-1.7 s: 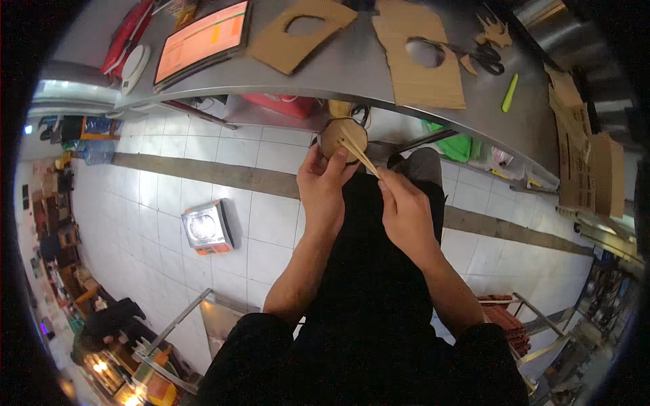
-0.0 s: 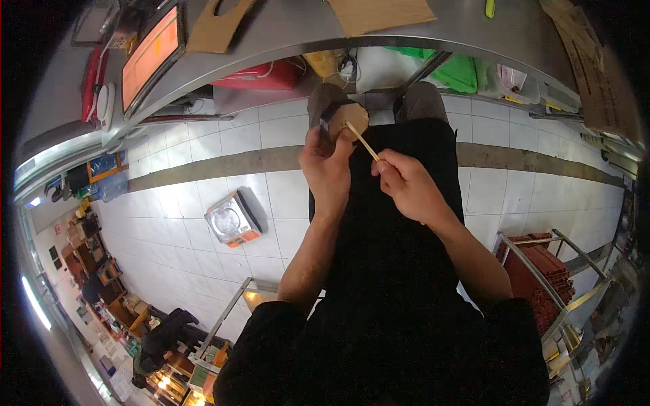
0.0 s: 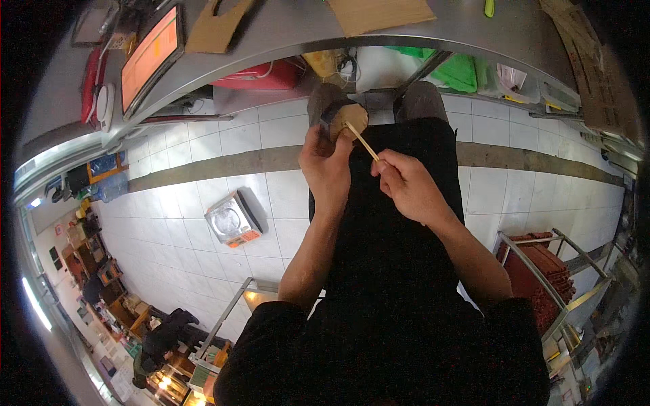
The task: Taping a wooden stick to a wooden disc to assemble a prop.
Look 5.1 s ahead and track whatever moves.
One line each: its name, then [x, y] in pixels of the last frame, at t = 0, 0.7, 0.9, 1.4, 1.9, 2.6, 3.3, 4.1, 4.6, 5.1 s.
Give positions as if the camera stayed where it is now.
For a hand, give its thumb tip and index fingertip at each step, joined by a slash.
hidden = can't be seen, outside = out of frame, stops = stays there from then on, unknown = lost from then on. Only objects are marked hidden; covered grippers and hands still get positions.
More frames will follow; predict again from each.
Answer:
cardboard disc with black rim: [345, 121] [338, 116] [345, 115] [342, 100] [351, 107] [352, 102] [315, 79] [312, 95] [305, 112] [302, 120]
pair of wooden chopsticks: [370, 149] [393, 176] [368, 138] [354, 112] [443, 217] [327, 92] [331, 95] [285, 132] [283, 149] [280, 163]
left hand: [346, 130]/[341, 126] [341, 128]/[332, 117] [347, 129]/[338, 117] [348, 114]/[338, 101] [348, 128]/[337, 109] [343, 138]/[331, 96] [284, 95]/[303, 75] [262, 106]/[306, 86] [268, 101]/[292, 89] [260, 108]/[282, 106]
right hand: [379, 164]/[377, 174] [384, 167]/[371, 177] [371, 147]/[365, 139] [382, 150]/[380, 119] [373, 128]/[370, 132] [367, 128]/[371, 136] [370, 57]/[362, 60] [328, 121]/[334, 97] [320, 135]/[331, 109] [312, 151]/[325, 118]

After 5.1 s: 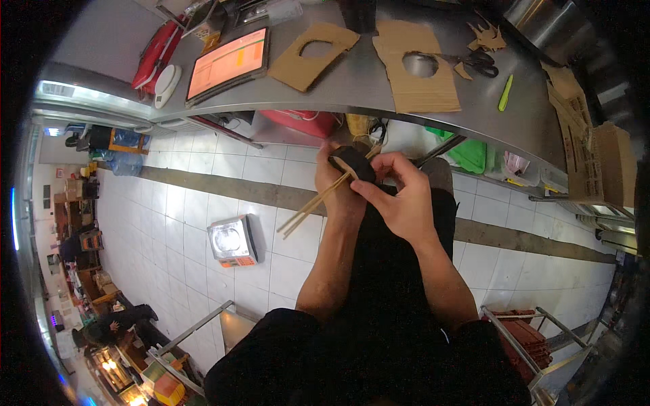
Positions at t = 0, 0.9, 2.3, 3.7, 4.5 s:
cardboard disc with black rim: [352, 165] [370, 157] [380, 153] [369, 150] [369, 166]
pair of wooden chopsticks: [327, 192] [340, 136] [384, 177] [337, 131] hidden
left hand: [322, 146]/[338, 150] [382, 164]/[364, 151] [367, 160]/[361, 144] [364, 171]/[357, 141] [344, 187]/[351, 185]
right hand: [356, 189]/[370, 168] [390, 176]/[383, 173] [386, 164]/[389, 134] [392, 175]/[385, 160] [402, 192]/[398, 183]

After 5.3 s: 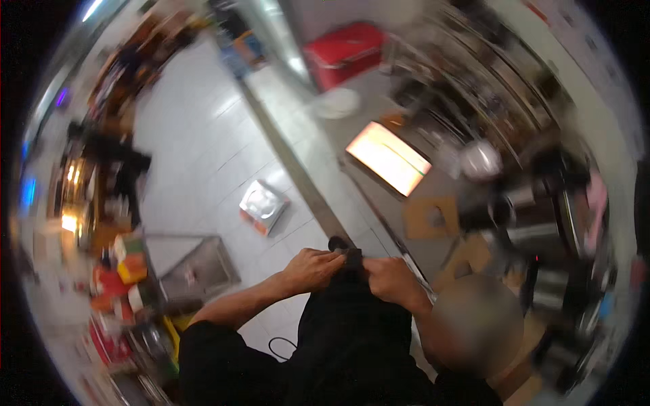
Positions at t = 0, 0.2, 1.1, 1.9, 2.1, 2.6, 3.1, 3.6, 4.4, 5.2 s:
cardboard disc with black rim: [353, 260] [253, 230] [139, 140] [116, 93] [113, 89] [106, 93] [103, 93] [103, 101] [99, 104] [101, 109]
pair of wooden chopsticks: hidden hidden [139, 132] [116, 90] [113, 87] [106, 92] [103, 91] [102, 102] [99, 105] [101, 109]
left hand: [333, 271]/[337, 265] [256, 242]/[256, 236] [144, 150]/[147, 151] [118, 97]/[118, 98] [115, 93]/[116, 94] [108, 96]/[107, 98] [104, 95]/[105, 95] [104, 104]/[104, 104] [101, 105]/[102, 105] [102, 110]/[103, 111]
right hand: [371, 273]/[365, 268] [281, 234]/[271, 230] [233, 117]/[240, 117] [221, 87]/[224, 86] [197, 78]/[199, 77] [151, 76]/[152, 78] [157, 79]/[159, 78] [121, 86]/[122, 87] [107, 99]/[108, 99] [100, 112]/[100, 112]

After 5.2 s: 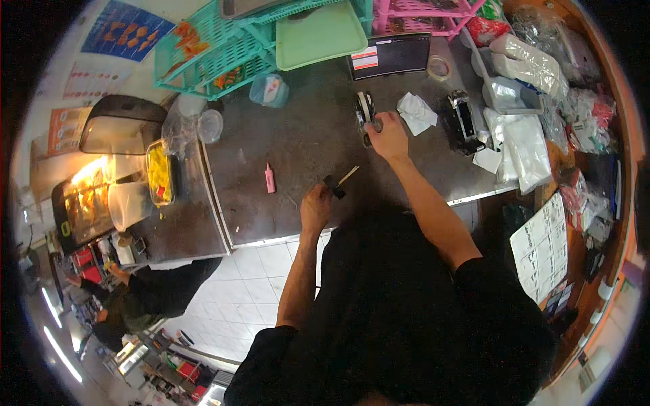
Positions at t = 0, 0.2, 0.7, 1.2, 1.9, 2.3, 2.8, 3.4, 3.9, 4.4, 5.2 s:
cardboard disc with black rim: [334, 187] [334, 184] [338, 171] [345, 176] [359, 181] [364, 177] [369, 176] [363, 179] stops
pair of wooden chopsticks: [343, 179] [344, 179] [351, 167] [358, 172] [370, 184] [375, 179] [380, 177] [374, 176] [355, 182] stops
black tape dispenser: [366, 119] [366, 119] [369, 120] [350, 131] [343, 133] stops
roll of clear tape: [364, 106] [365, 107] [366, 107] [338, 127] [332, 130] [332, 131] [332, 131] [354, 114] [369, 112] [361, 147] [330, 158]
left hand: [328, 192]/[325, 190] [329, 189]/[326, 187] [332, 177]/[330, 172] [340, 179]/[338, 175] [354, 179]/[355, 176] [358, 178]/[358, 173] [359, 176]/[359, 173] [354, 183]/[353, 175] [343, 155]/[338, 150] [377, 155]/[368, 140] [334, 155]/[337, 150]
right hand: [370, 126]/[377, 118] [370, 126]/[377, 126] [377, 131]/[379, 134] [379, 143]/[377, 145] [387, 137]/[386, 143] [383, 139]/[381, 143] [372, 138]/[381, 141] [383, 128]/[390, 137] [372, 94]/[383, 102] [398, 121]/[410, 130] [379, 163]/[382, 170]

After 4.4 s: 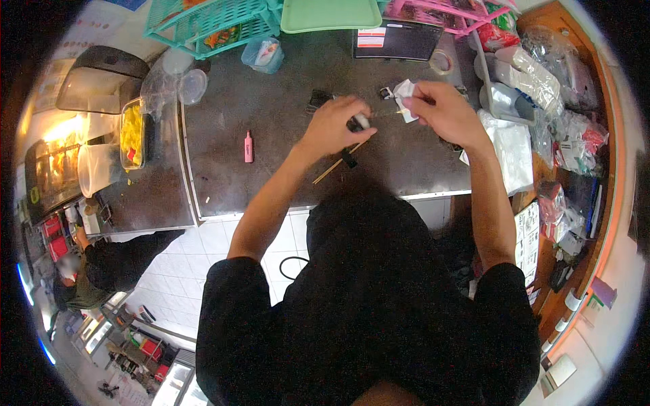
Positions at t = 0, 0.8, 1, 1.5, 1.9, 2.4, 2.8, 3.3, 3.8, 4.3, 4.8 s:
cardboard disc with black rim: [348, 158] [348, 158] [348, 158] [349, 157] [347, 160] [341, 157] [352, 159] [327, 173] [378, 149] [375, 157] [375, 157]
pair of wooden chopsticks: [338, 162] [338, 162] [338, 162] [343, 159] [340, 163] [351, 146] [358, 144] [333, 159] [309, 187] [346, 153] [383, 171]
roll of clear tape: [357, 123] [319, 132] [310, 134] stops
left hand: [372, 134]/[365, 118] [321, 130]/[325, 125] [328, 134]/[331, 129] [351, 146]/[352, 143] [350, 150]/[350, 143] [340, 162]/[337, 163] [346, 161]/[349, 172] [325, 175]/[329, 187] [309, 190]/[311, 199] [341, 164]/[348, 169] [324, 148]/[315, 141]
right hand: [405, 102]/[415, 114] [367, 144]/[369, 152] [368, 146]/[366, 154] [367, 150]/[367, 157] [367, 147]/[370, 151] [365, 150]/[367, 138] [353, 167]/[359, 152] [333, 177]/[337, 166] [381, 148]/[385, 144] [347, 158]/[337, 157] [385, 161]/[380, 170]

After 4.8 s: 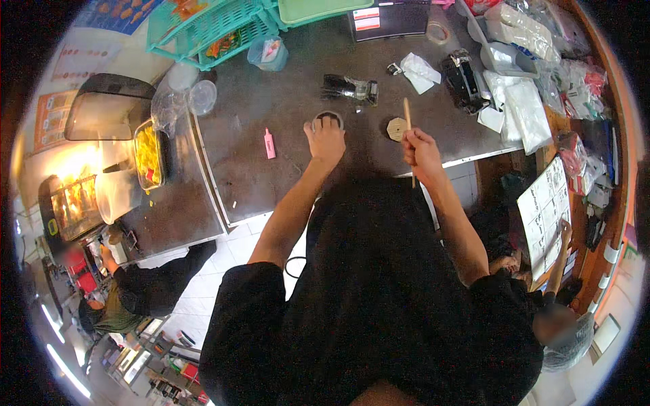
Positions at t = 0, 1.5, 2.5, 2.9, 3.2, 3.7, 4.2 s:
pair of wooden chopsticks: [409, 134] [355, 182] [326, 130] [327, 145] [333, 146] [319, 135] [307, 130]
roll of clear tape: [328, 122] [351, 204] [302, 184] [302, 157] [309, 183] [308, 146] [300, 164]
left hand: [345, 131]/[335, 126] [310, 140]/[322, 132] [296, 126]/[310, 136] [293, 128]/[296, 117] [299, 138]/[309, 132] [293, 131]/[294, 128] [286, 133]/[279, 127]
right hand: [408, 130]/[405, 139] [359, 188]/[368, 187] [345, 137]/[350, 141] [346, 151]/[352, 152] [350, 155]/[357, 167] [340, 132]/[345, 128] [323, 135]/[323, 123]

